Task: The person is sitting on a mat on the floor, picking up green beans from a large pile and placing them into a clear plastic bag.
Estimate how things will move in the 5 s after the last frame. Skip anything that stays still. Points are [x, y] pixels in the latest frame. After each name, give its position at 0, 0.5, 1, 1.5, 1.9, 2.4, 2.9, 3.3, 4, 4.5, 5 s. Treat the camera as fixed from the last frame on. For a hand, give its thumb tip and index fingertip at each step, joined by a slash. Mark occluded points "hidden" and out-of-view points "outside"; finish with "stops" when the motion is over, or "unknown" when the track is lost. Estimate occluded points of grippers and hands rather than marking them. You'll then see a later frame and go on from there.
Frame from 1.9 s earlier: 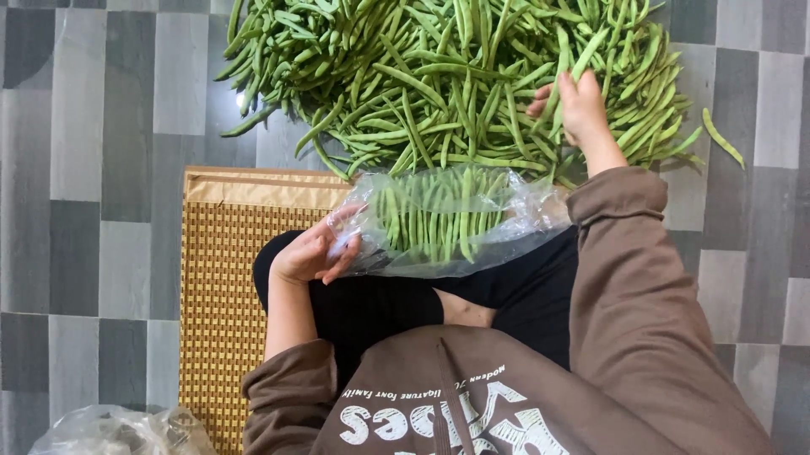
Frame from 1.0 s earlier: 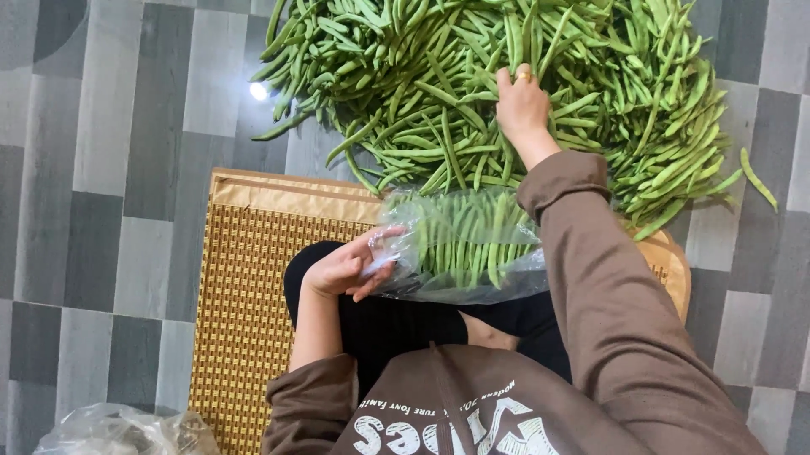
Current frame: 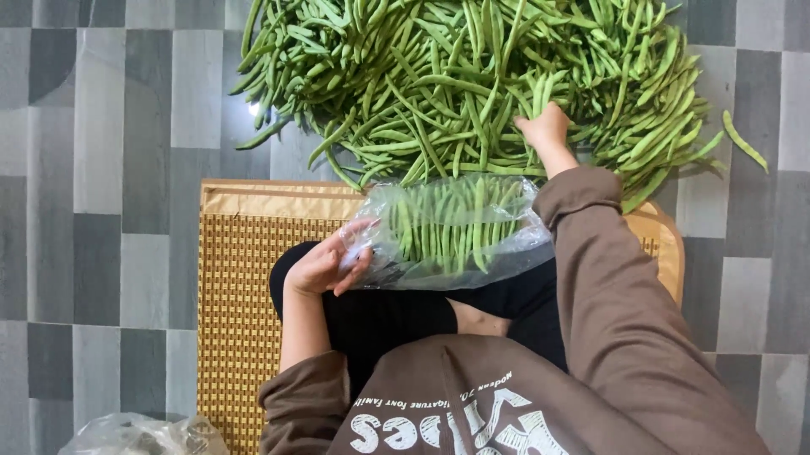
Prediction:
small bunch of green beans: [544, 96] [578, 100] [488, 71] [490, 74] [600, 65] [543, 118] [529, 112] [595, 80] [505, 100] [578, 69] [469, 80]
right hand: [515, 120]/[536, 116] [569, 101]/[573, 105] [497, 87]/[491, 70] [497, 91]/[506, 62] [590, 54]/[582, 56] [515, 127]/[529, 129] [510, 122]/[517, 125] [578, 73]/[561, 78] [484, 113]/[497, 116] [565, 61]/[560, 58] [473, 91]/[474, 83]

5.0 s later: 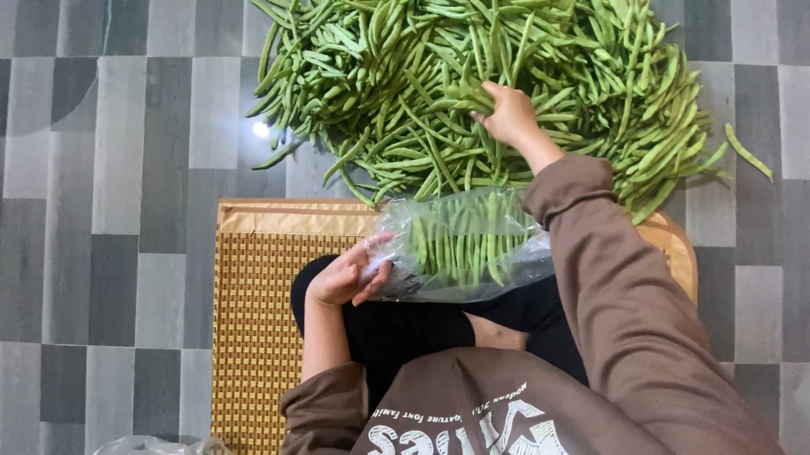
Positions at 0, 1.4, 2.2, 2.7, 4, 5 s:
clear plastic bag of green beans: [463, 245] [479, 240] [475, 239] [480, 237] [445, 238] [420, 238]
small bunch of green beans: [473, 99] [458, 254] [474, 219] hidden hidden hidden
left hand: [355, 269]/[392, 235] [376, 229]/[396, 181] [369, 233]/[391, 184] [361, 240]/[391, 186] [321, 244]/[374, 218] [321, 240]/[370, 215]
right hand: [478, 109]/[478, 102] [470, 229]/[451, 233] [467, 237]/[476, 223] [467, 248]/[478, 238] [472, 126]/[485, 127] [409, 120]/[420, 111]

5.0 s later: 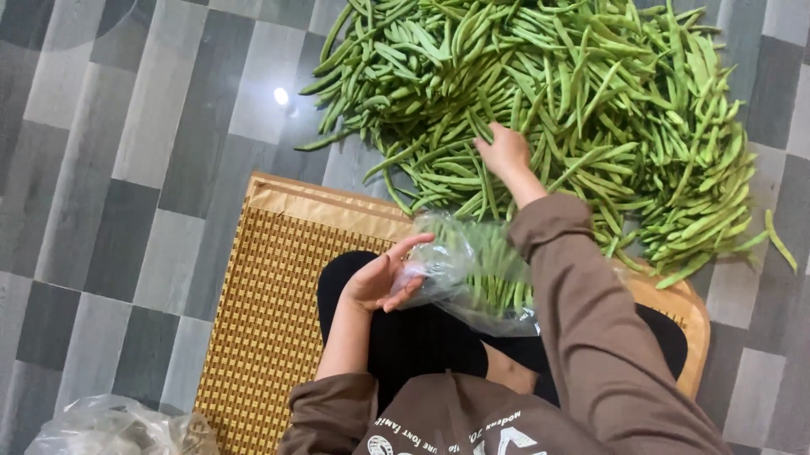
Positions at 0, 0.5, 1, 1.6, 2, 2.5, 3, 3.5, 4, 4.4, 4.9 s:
clear plastic bag of green beans: [478, 272] [497, 277] [493, 276] [488, 275] [485, 276] [507, 272] [506, 265] [516, 265] [522, 267] [504, 258] [510, 266]
small bunch of green beans: [485, 129] [512, 132] [509, 149] [498, 149] [487, 157] [617, 137] [585, 155] [613, 165] [640, 78] [549, 61] [534, 88]
right hand: [473, 142]/[485, 135] [495, 153]/[521, 135] [504, 165]/[512, 156] [485, 158]/[503, 156] [482, 171]/[493, 162] [598, 142]/[611, 132] [562, 152]/[582, 164] [620, 158]/[613, 156] [611, 88]/[618, 89] [534, 65]/[551, 56] [556, 113]/[543, 87]

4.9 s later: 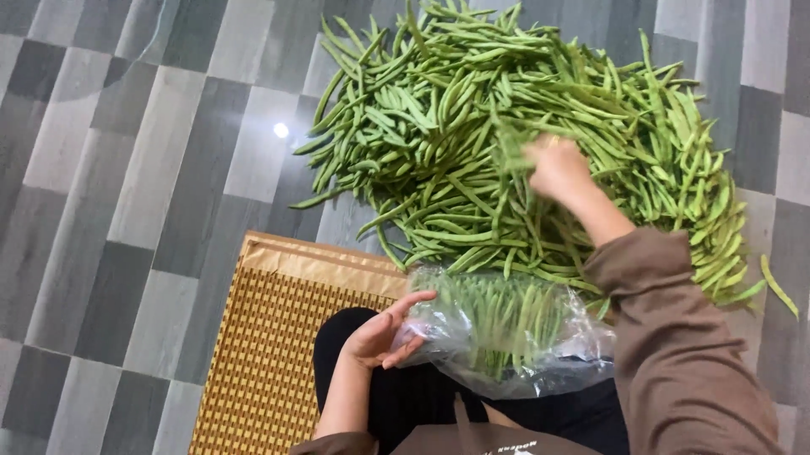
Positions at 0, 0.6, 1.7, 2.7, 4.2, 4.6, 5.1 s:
clear plastic bag of green beans: [500, 331] [461, 323] [466, 341] [490, 350] [501, 338] [495, 338] [495, 335]
small bunch of green beans: [513, 152] [438, 110] hidden hidden hidden hidden hidden
large handful of green beans: hidden [449, 116] [440, 125] [560, 139] [504, 192] stops
left hand: [384, 313]/[431, 294] [392, 308]/[433, 287] [377, 319]/[423, 297] [375, 318]/[414, 291] [368, 310]/[409, 283] stops
right hand: [535, 174]/[521, 150] [407, 134]/[459, 84] [435, 171]/[403, 121] [570, 178]/[579, 153] [560, 202]/[555, 186] [592, 231]/[589, 233] [606, 229]/[609, 229]

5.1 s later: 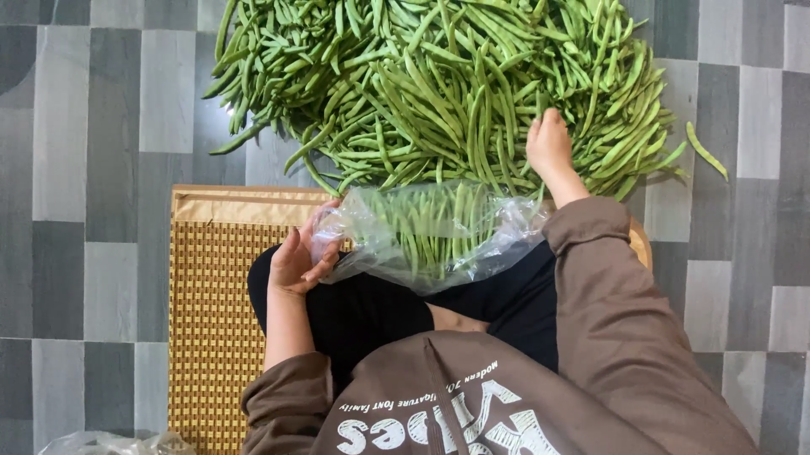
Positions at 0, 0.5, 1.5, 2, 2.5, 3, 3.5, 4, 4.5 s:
small bunch of green beans: [543, 106] [514, 114] [511, 75] [524, 82] [500, 103] [572, 95] [512, 159] [508, 149] [491, 151]
right hand: [537, 120]/[541, 122] [499, 126]/[516, 121] [493, 89]/[509, 79] [509, 98]/[515, 96] [490, 114]/[494, 113] [555, 100]/[559, 94] [498, 169]/[517, 162] [496, 158]/[511, 148] [480, 165]/[499, 156]

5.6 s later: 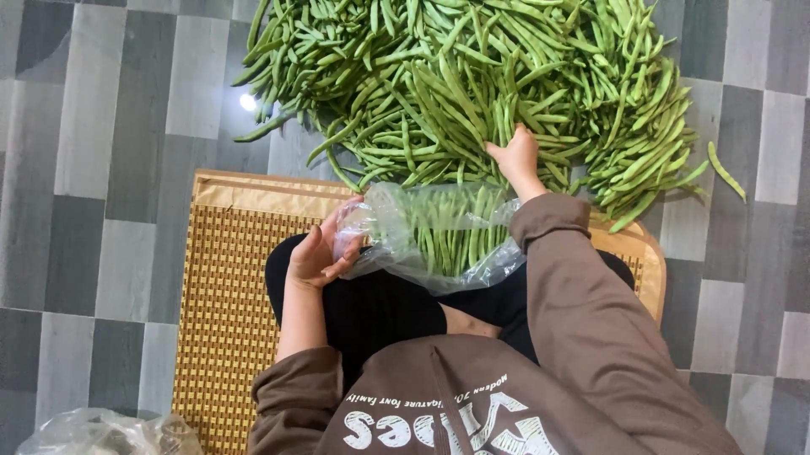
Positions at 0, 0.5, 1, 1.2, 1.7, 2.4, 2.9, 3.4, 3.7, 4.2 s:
clear plastic bag of green beans: [435, 235] [438, 240] [435, 239] [430, 236] [435, 234] [459, 235] [463, 226] [458, 224] [457, 222] [469, 231]
small bunch of green beans: [506, 119] [518, 119] [497, 82] [467, 84] [520, 94] [421, 198] [420, 204] [413, 203] [410, 202] hidden
left hand: [310, 226]/[357, 197] [307, 226]/[354, 196] [306, 225]/[353, 196] [304, 225]/[353, 196] [307, 219]/[350, 194] [372, 216]/[402, 194] [364, 217]/[398, 201] [358, 216]/[397, 196] [360, 213]/[401, 194] [339, 216]/[387, 177]
right hand: [480, 143]/[508, 135] [501, 140]/[513, 141] [471, 103]/[501, 82] [454, 103]/[471, 85] [505, 82]/[511, 78] [428, 220]/[437, 199] [378, 215]/[405, 193] [381, 229]/[394, 223] [381, 240]/[388, 243] [498, 219]/[521, 192]

